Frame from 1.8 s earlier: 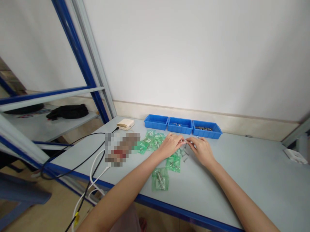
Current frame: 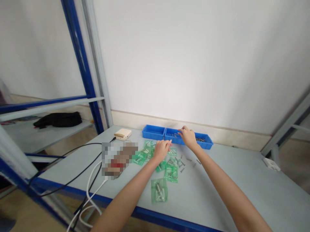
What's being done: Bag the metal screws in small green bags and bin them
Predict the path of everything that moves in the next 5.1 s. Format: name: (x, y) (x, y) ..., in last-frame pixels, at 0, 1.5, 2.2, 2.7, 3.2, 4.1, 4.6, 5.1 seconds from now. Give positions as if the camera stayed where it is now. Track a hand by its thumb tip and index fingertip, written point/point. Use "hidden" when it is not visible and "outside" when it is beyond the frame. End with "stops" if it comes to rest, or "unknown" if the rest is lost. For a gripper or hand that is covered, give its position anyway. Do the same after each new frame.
left hand: (171, 141)/(172, 148) (182, 154)/(181, 155) (183, 153)/(180, 157) (181, 152)/(180, 156) (182, 153)/(180, 156) (183, 155)/(179, 156) (181, 152)/(179, 157) (182, 153)/(182, 153)
right hand: (179, 133)/(178, 131) (184, 154)/(184, 151) (184, 153)/(182, 153) (184, 153)/(181, 154) stops

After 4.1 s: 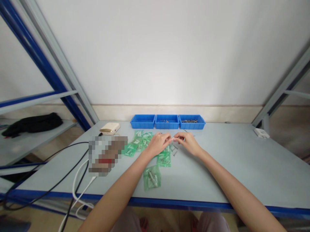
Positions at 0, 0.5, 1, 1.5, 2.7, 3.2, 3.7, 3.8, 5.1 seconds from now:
left hand: (173, 139)/(170, 141) (171, 137)/(170, 142) (172, 138)/(172, 138) (173, 139)/(171, 140) (170, 137)/(170, 138) (168, 135)/(167, 137) (171, 141)/(172, 137) (173, 142)/(172, 138) (171, 138)/(171, 138)

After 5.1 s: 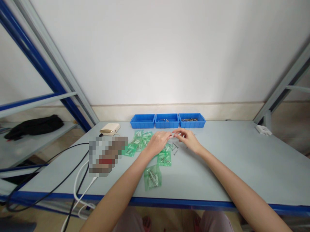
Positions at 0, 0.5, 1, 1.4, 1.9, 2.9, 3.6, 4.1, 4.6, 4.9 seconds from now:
small metal screw: (173, 134) (172, 136) (173, 136) (173, 137) (173, 137) (170, 138) (184, 124) hidden hidden hidden
left hand: (171, 137)/(172, 137) (171, 137)/(171, 138) (171, 137)/(170, 138) (172, 137)/(170, 139) (172, 137)/(171, 136) (170, 136)/(168, 143) (161, 129)/(160, 136) (164, 132)/(162, 138) (170, 139)/(171, 134) (170, 138)/(173, 136)
right hand: (174, 135)/(172, 135) (174, 137)/(172, 137) (174, 136)/(173, 138) (174, 139)/(172, 139) (173, 139)/(172, 140) (172, 140)/(171, 141) (185, 126)/(186, 125) (191, 135)/(191, 137) (173, 135)/(173, 135) (173, 136)/(173, 130)

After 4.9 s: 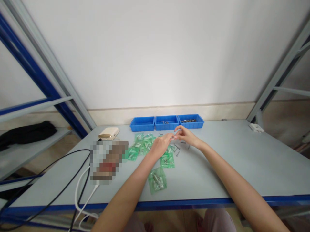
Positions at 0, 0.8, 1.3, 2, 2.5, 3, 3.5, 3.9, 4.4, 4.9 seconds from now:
right hand: (174, 137)/(174, 132) (175, 136)/(174, 137) (174, 138)/(174, 137) (175, 136)/(174, 139) (175, 136)/(174, 137) (175, 135)/(173, 136) (175, 136)/(173, 137) (175, 136)/(173, 137) (175, 135)/(172, 137) (175, 134)/(175, 140)

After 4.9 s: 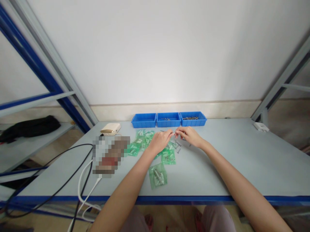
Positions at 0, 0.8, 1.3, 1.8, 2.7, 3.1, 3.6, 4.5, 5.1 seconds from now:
small metal screw: (174, 133) (173, 132) (174, 133) (174, 134) (175, 133) (174, 133) (173, 134) (173, 121) hidden
left hand: (172, 134)/(171, 135) (172, 133)/(171, 134) (174, 134)/(171, 136) (173, 133)/(170, 136) (173, 134)/(171, 136) (173, 133)/(172, 134) (171, 132)/(169, 136) (166, 129)/(164, 134) (173, 136)/(169, 138)
right hand: (176, 131)/(176, 137) (175, 135)/(173, 135) (175, 134)/(173, 134) (175, 136)/(173, 136) (175, 134)/(174, 136) (175, 134)/(174, 137) (172, 137)/(171, 137) (174, 121)/(174, 122) (182, 137)/(183, 138)

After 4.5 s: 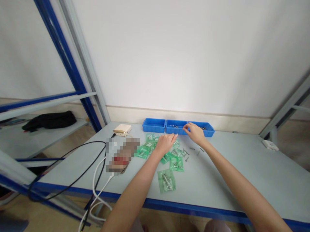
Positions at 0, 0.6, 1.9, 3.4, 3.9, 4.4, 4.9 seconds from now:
small metal screw: (192, 149) (190, 146) (186, 142) stops
left hand: (177, 136)/(174, 140) (183, 143)/(178, 145) (184, 144)/(181, 143) (184, 141)/(182, 145) (184, 142)/(182, 144) stops
right hand: (184, 128)/(184, 129) (190, 145)/(191, 146) (187, 143)/(185, 143) (185, 145)/(185, 144) (187, 144)/(184, 143) stops

